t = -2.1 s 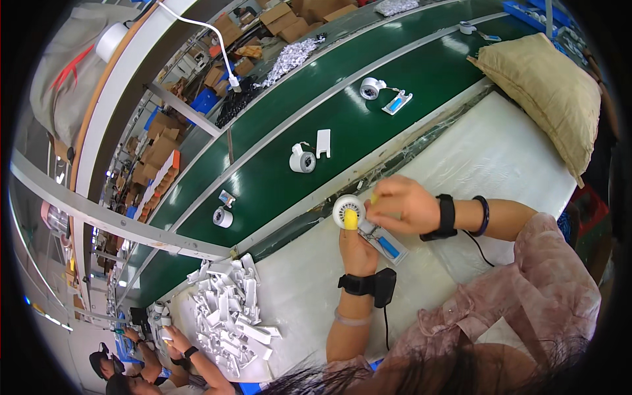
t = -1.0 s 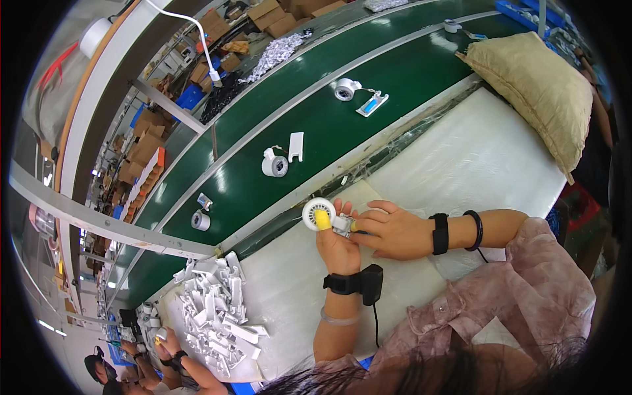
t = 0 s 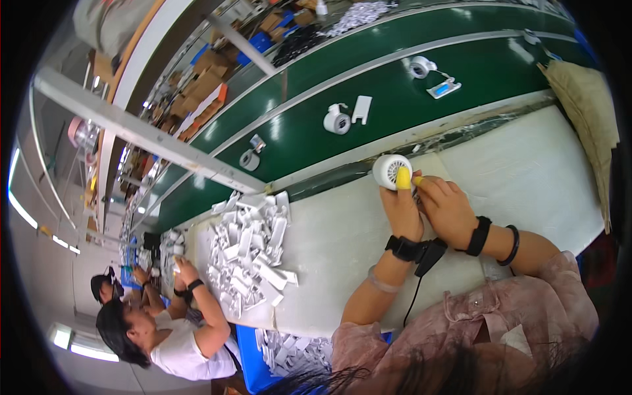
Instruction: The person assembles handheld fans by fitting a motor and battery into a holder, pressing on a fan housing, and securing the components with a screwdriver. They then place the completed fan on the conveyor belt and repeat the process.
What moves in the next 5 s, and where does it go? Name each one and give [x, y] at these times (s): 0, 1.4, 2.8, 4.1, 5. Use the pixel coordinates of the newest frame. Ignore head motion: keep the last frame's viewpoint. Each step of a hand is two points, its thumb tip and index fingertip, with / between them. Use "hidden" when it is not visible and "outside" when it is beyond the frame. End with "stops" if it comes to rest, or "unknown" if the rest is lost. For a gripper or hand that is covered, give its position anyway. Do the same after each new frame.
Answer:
white handheld fan: [400, 177] [374, 187] [448, 164] [461, 162] [345, 94]
white plastic handle cover: hidden [249, 293] [446, 185] [478, 182] [343, 104]
left hand: [400, 172]/[400, 167] [387, 171]/[391, 163] [386, 171]/[393, 166] [403, 174]/[391, 157] [335, 123]/[317, 118]
right hand: [425, 205]/[417, 186] [330, 225]/[321, 206] [426, 214]/[429, 195] [432, 200]/[425, 206] [433, 192]/[427, 196]

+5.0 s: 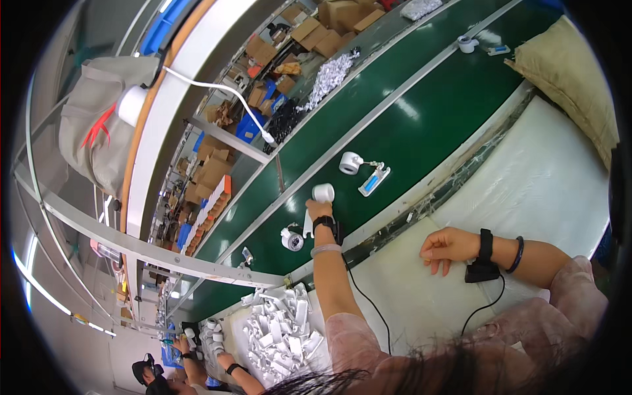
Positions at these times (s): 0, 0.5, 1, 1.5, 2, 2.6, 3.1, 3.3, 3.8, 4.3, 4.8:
white handheld fan: [322, 197] [275, 240] stops
white plastic handle cover: [322, 207] [277, 251] stops
white fan with exposed blue battery: [299, 232] [303, 229] [305, 236] hidden hidden hidden [418, 246] [417, 248] [422, 242] stops
left hand: [335, 198]/[319, 196] [316, 228]/[304, 220] [302, 235]/[296, 223] [444, 191]/[442, 168] [454, 173]/[452, 155] [445, 182]/[440, 168] [402, 229]/[414, 219] [411, 230]/[420, 223] [420, 235]/[426, 221] [424, 240]/[428, 222] [425, 240]/[430, 222]
right hand: [431, 253]/[428, 256] [430, 251]/[425, 255] [426, 251]/[421, 252] [426, 245]/[423, 243] [428, 229]/[429, 223] [440, 229]/[442, 222] [434, 227]/[434, 220] [439, 226]/[438, 223] [438, 235]/[437, 233] [439, 236]/[436, 232] unknown

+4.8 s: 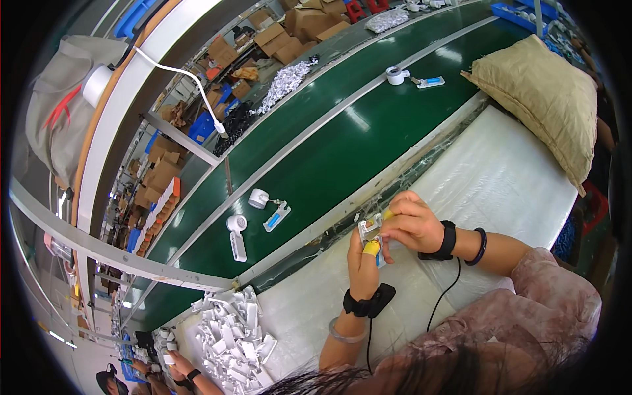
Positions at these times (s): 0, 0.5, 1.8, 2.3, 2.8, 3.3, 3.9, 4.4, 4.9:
white fan with exposed blue battery: [372, 239] [371, 237] [300, 195] [287, 214] stops
white fan with exposed blue battery: [274, 211] [274, 211] [274, 211] [256, 222] [251, 225] [253, 230] [168, 324] [396, 277] [364, 232]
left hand: [372, 239]/[376, 222] [372, 238]/[375, 220] [288, 189]/[300, 191] [260, 224]/[243, 226] [266, 225]/[257, 230] [279, 223]/[267, 224] [262, 237]/[261, 229] [386, 288]/[395, 262] [368, 246]/[361, 234]

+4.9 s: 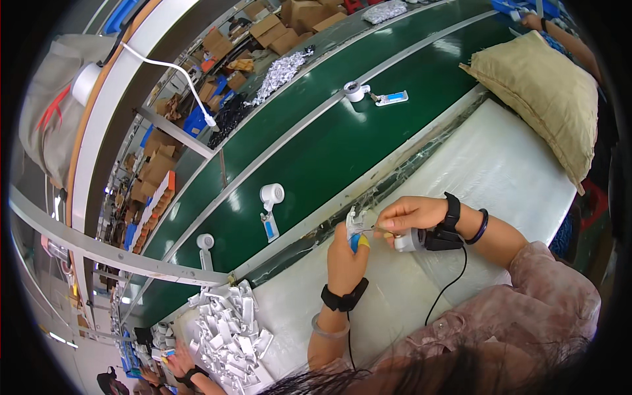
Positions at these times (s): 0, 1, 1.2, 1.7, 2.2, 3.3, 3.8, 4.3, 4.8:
white fan with exposed blue battery: [359, 229] [362, 238] [366, 238] [366, 239] [366, 239] [350, 235] [292, 193] [282, 200] [282, 200]
white fan with exposed blue battery: [383, 99] [383, 99] [383, 99] [383, 99] [383, 99] [383, 99] [383, 99] [383, 99] [329, 141]
right hand: [385, 231]/[381, 239] [380, 234]/[377, 230] [381, 233]/[378, 228] [384, 235]/[379, 231] [381, 235]/[378, 231] [377, 251]/[366, 201] [381, 228]/[376, 217] [359, 170]/[356, 160] [355, 145]/[352, 128]

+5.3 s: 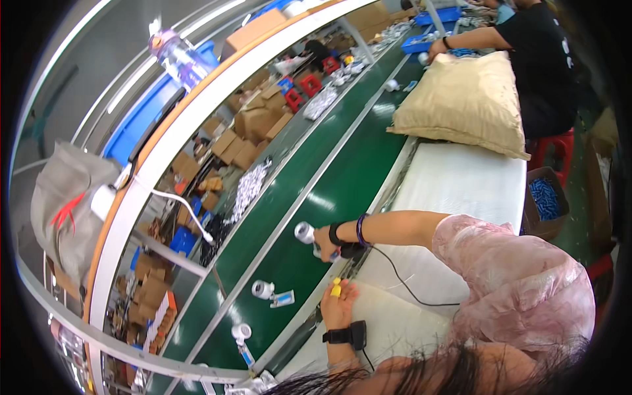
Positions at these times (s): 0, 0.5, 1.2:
white fan with exposed blue battery: [318, 246] [343, 297] [347, 289]
left hand: [334, 288]/[337, 282] [342, 291]/[345, 285] [349, 297]/[354, 296]
right hand: [328, 263]/[322, 242] [350, 294]/[335, 283] [365, 286]/[363, 286]

